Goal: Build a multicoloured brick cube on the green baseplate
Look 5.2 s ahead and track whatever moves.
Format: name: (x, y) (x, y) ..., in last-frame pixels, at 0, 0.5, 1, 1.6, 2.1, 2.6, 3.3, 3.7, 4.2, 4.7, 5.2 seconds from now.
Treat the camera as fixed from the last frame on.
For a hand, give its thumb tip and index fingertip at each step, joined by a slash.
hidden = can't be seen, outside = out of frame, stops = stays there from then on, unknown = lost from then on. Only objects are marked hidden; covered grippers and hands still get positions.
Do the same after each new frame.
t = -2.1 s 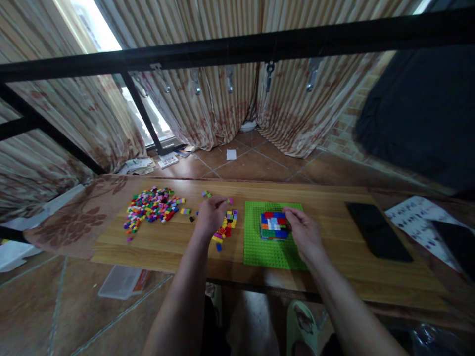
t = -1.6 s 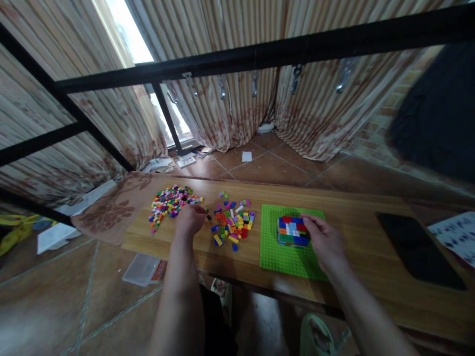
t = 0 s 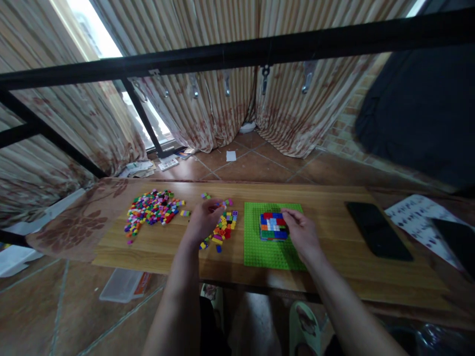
dark green brick: (222, 206) (253, 218) (260, 221) (258, 216) (259, 218) (260, 217) (261, 216) hidden hidden hidden hidden
left hand: (224, 208)/(225, 204) (258, 221)/(260, 216) (271, 225)/(264, 221) (257, 213)/(259, 219) (264, 216)/(263, 223) (264, 217)/(263, 221) (262, 215)/(262, 224) (265, 217)/(264, 223) stops
right hand: (283, 211)/(279, 210) (286, 210)/(282, 209) (285, 211)/(280, 210) (278, 213)/(278, 209) (272, 216)/(276, 209) (270, 216)/(275, 210) (276, 214)/(275, 210) stops

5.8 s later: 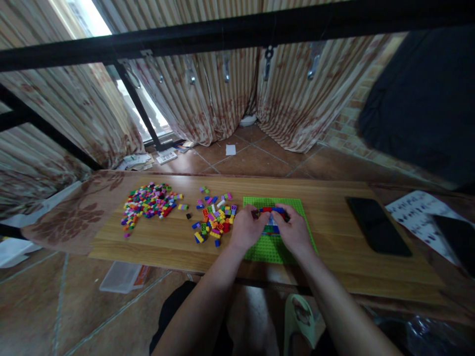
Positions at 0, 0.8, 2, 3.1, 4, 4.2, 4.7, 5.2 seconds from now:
left hand: (267, 214)/(263, 216) (219, 206)/(225, 204) (225, 205)/(228, 206) (260, 208)/(265, 210) (260, 210)/(264, 211) (260, 209)/(264, 207) (254, 217)/(258, 221) (253, 216)/(263, 218)
right hand: (274, 211)/(274, 205) (274, 212)/(274, 207) (275, 212)/(274, 207) (272, 213)/(272, 207) (273, 213)/(272, 207) (275, 211)/(274, 204) (287, 216)/(280, 211) (284, 218)/(275, 210)

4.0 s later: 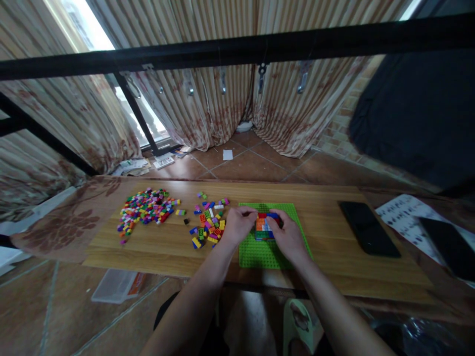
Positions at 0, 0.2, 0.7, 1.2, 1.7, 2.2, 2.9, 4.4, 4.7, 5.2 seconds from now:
left hand: (257, 214)/(261, 215) (257, 213)/(261, 211) (251, 221)/(255, 224) (251, 220)/(260, 222) (212, 208)/(216, 206) (203, 215)/(208, 216) (216, 215)/(222, 215) (259, 218)/(262, 218) (264, 222)/(264, 221) (250, 218)/(250, 226)
right hand: (269, 217)/(269, 211) (271, 215)/(270, 208) (283, 219)/(276, 215) (280, 221)/(272, 214) (284, 218)/(279, 206) (265, 234)/(270, 204) (271, 234)/(268, 205) (262, 226)/(264, 211) (262, 225)/(259, 220) (260, 223)/(257, 218)

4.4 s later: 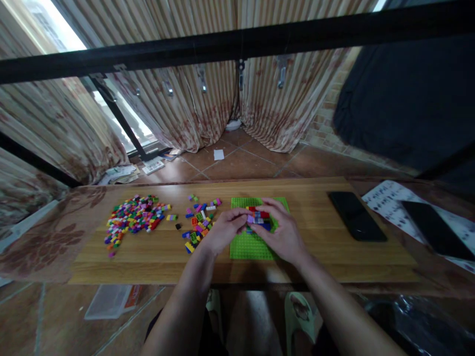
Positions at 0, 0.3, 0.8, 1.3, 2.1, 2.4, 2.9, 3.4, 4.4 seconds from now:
left hand: (251, 217)/(254, 217) (255, 221)/(256, 220) (242, 217)/(243, 226) (247, 219)/(247, 226) (248, 217)/(249, 221) stops
right hand: (254, 225)/(255, 210) (254, 224)/(251, 219) (252, 222)/(249, 217) (253, 222)/(249, 216) (253, 220)/(250, 219) (254, 219)/(250, 219) (255, 219)/(250, 221) (254, 220)/(251, 222) (252, 225)/(256, 206)

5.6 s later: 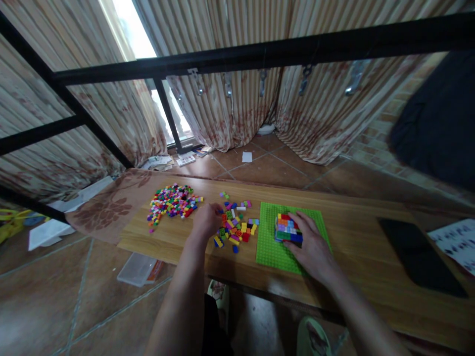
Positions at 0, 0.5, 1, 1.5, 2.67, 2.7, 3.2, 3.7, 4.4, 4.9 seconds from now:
orange brick: hidden (223, 215) (244, 208) (281, 222) (246, 250) (246, 250) (247, 243) (250, 244) (250, 244) hidden
lime green brick: hidden hidden hidden hidden hidden hidden hidden (261, 216) (296, 225) (290, 227)
left hand: (217, 218)/(222, 213) (220, 222)/(224, 221) (245, 212)/(246, 209) (281, 221)/(282, 223) (224, 217)/(227, 214) (224, 217)/(227, 213) (225, 214)/(227, 214) (264, 220)/(262, 221) (268, 215)/(267, 222) (283, 221)/(281, 222)
right hand: (287, 238)/(287, 213) (287, 239)/(288, 214) (285, 236)/(292, 209) (290, 234)/(288, 218) (248, 255)/(241, 248) (249, 254)/(241, 247) (250, 247)/(244, 241) (275, 233)/(272, 219) (300, 230)/(293, 223) (292, 230)/(289, 218)

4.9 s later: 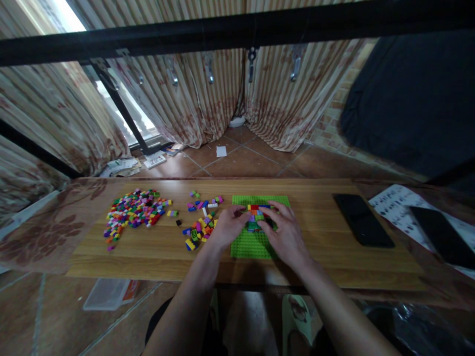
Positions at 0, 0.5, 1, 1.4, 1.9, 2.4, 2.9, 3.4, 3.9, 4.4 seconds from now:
left hand: (253, 213)/(252, 214) (251, 212)/(252, 215) (258, 216)/(255, 217) (259, 215)/(252, 214) (260, 214)/(250, 210) (244, 204)/(243, 207) (226, 200)/(228, 201) (241, 209)/(242, 209) (252, 216)/(251, 214) (253, 216)/(252, 215)
right hand: (262, 220)/(258, 209) (266, 214)/(268, 206) (265, 215)/(268, 205) (263, 215)/(266, 205) (261, 213)/(266, 204) (273, 207)/(276, 202) (276, 206)/(277, 203) (268, 210)/(269, 204) (261, 215)/(268, 204) (261, 215)/(267, 204)

